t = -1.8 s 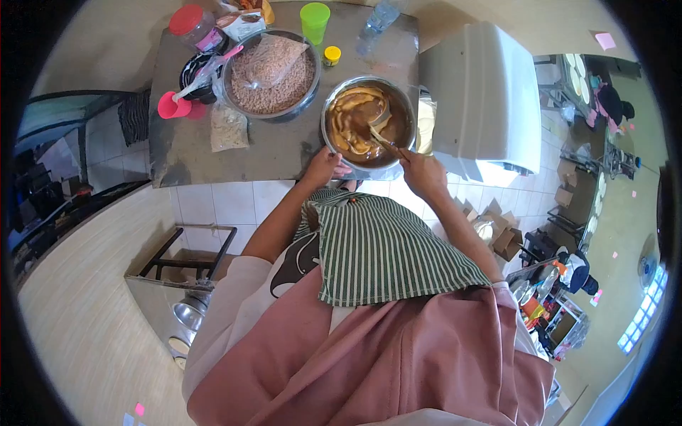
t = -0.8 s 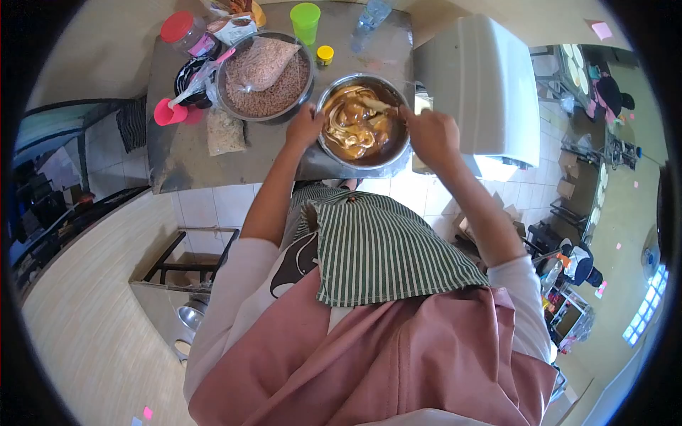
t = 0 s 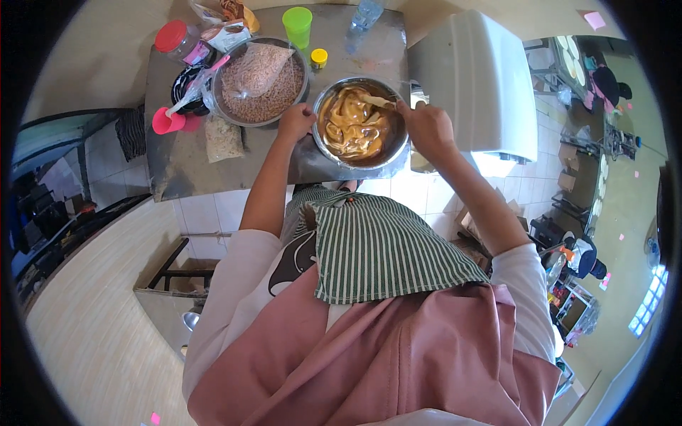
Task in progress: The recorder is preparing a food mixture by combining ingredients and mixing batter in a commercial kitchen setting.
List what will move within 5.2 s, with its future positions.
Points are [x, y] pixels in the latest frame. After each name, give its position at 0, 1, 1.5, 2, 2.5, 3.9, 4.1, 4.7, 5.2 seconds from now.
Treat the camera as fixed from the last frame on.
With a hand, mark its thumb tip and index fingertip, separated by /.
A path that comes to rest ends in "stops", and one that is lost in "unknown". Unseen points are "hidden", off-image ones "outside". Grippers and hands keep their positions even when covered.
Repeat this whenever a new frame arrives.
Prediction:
wooden spatula: [392, 105] [408, 147] [405, 107] [383, 128] [389, 159] [393, 162] [383, 135] [390, 161] [405, 117]
left hand: [314, 115]/[309, 115] [318, 129]/[315, 131] [315, 124]/[311, 126] [312, 131]/[309, 136] [321, 140]/[318, 145] [320, 139]/[319, 139] [315, 137]/[314, 139] [327, 143]/[326, 145] [315, 125]/[309, 124]
right hand: [414, 120]/[408, 108] [419, 165]/[417, 154] [423, 124]/[415, 111] [410, 147]/[403, 132] [404, 172]/[403, 163] [410, 175]/[408, 166] [405, 150]/[404, 142] [402, 171]/[401, 167] [422, 134]/[423, 131]

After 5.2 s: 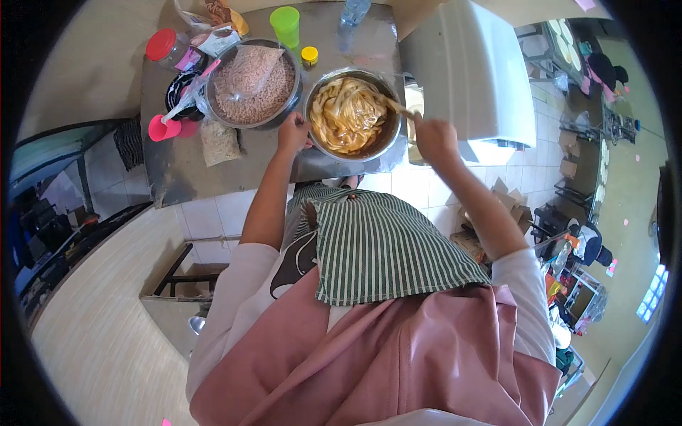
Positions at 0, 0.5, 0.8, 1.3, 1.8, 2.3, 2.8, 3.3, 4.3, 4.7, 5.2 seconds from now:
steel mixing bowl of batter: [353, 114] [346, 111] [351, 109] [345, 113] [337, 119] stops
wooden spatula: [401, 110] [381, 126] [381, 113] [372, 78] [370, 100] [357, 75] [364, 92] [357, 94] [359, 89] [355, 89] [349, 85]
left hand: [311, 123]/[306, 123] [320, 148]/[318, 147] [310, 130]/[304, 122] [309, 136]/[301, 123] [298, 147]/[286, 135] [300, 145]/[290, 133] [298, 149]/[287, 136] [296, 147]/[286, 134] [297, 144]/[290, 130] [293, 137]/[288, 126] [297, 130]/[294, 120]
right hand: [419, 126]/[420, 123] [397, 142]/[395, 132] [385, 120]/[392, 120] [400, 54]/[391, 68] [388, 59]/[385, 76] [386, 48]/[380, 66] [384, 51]/[385, 67] [374, 54]/[373, 72] [381, 58]/[379, 76] [378, 46]/[379, 66] [362, 50]/[363, 68]

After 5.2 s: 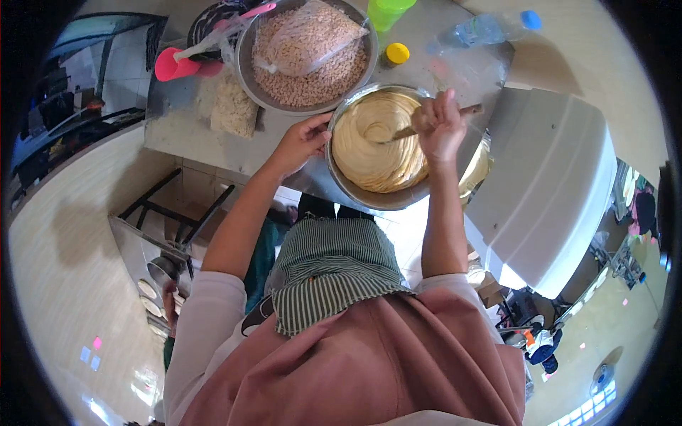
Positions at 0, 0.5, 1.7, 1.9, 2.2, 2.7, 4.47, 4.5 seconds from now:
wooden spatula: [424, 127] [449, 106] [406, 146] [329, 150] [357, 235] [299, 150] [393, 235] [393, 235]
clear plastic bag of chopped nuts: [233, 105] [233, 105] [233, 105] [233, 105] [233, 105] [233, 105] [234, 121] [234, 120]
left hand: [332, 137]/[335, 119] [340, 163]/[330, 138] [343, 177]/[337, 160] [343, 182]/[341, 167] [330, 165]/[334, 150] [336, 175]/[336, 158] [243, 136]/[219, 125] [244, 138]/[220, 127]
right hand: [466, 94]/[454, 117] [498, 78]/[482, 81] [421, 69]/[408, 92] [301, 122]/[313, 130] [334, 226]/[341, 226] [277, 122]/[283, 124] [287, 170]/[294, 140] [261, 158]/[269, 123]

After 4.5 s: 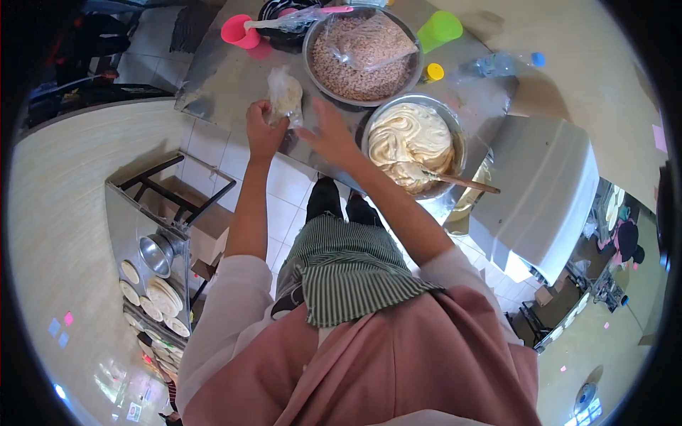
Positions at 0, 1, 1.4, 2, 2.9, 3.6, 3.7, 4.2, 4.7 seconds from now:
clear plastic bag of chopped nuts: [285, 99] [427, 210] [434, 212] [438, 215] [439, 215] [443, 217] [444, 217] [450, 209] [454, 202]
left hand: [286, 119]/[267, 103] [435, 211]/[436, 211] [443, 210]/[446, 208] [446, 215]/[449, 216] [453, 224]/[452, 215] [455, 211]/[452, 207] [458, 214]/[455, 208] [461, 213]/[456, 199] [462, 205]/[456, 194]
right hand: [309, 135]/[324, 105] [441, 170]/[420, 169] [448, 176]/[426, 175] [447, 176]/[433, 174] [466, 193]/[445, 182] [461, 225]/[467, 201] [463, 225]/[469, 202] [473, 214]/[477, 197] [477, 201]/[481, 185]

